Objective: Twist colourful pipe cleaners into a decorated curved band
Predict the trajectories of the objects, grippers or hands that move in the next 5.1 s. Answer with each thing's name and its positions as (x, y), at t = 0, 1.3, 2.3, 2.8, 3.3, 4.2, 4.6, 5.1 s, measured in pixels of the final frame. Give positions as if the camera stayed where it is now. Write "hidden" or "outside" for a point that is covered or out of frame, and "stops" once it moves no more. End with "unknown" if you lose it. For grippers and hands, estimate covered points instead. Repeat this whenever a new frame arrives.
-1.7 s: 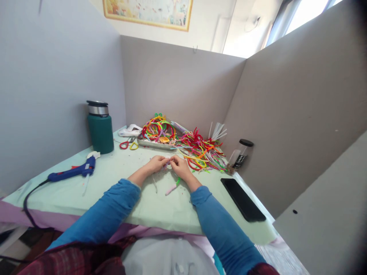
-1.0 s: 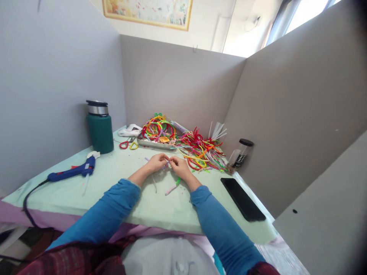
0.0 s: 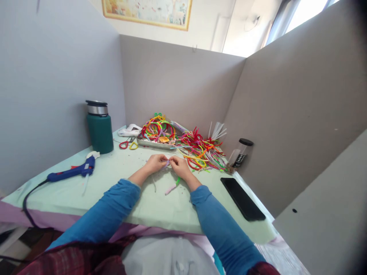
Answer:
lavender pipe cleaner: (167, 163) (157, 159) (157, 156) (158, 153) (158, 152) (158, 153) (159, 152) (160, 149)

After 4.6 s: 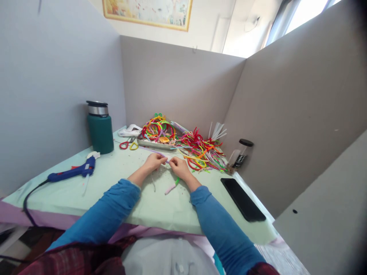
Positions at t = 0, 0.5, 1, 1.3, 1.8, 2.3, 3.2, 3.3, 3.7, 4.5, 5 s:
lavender pipe cleaner: (159, 153) (160, 150) (162, 154) (161, 151) (167, 153) (161, 151) (161, 150) (165, 152) (166, 156) stops

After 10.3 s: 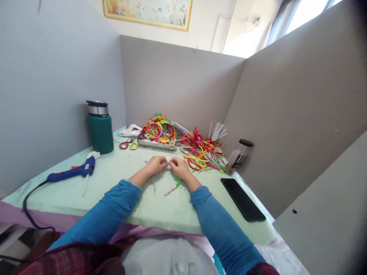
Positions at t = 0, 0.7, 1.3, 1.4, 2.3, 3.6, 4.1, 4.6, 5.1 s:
lavender pipe cleaner: (167, 163) (167, 164) (166, 162) (163, 159) (160, 152) (159, 151) (164, 150) (162, 153) (164, 156)

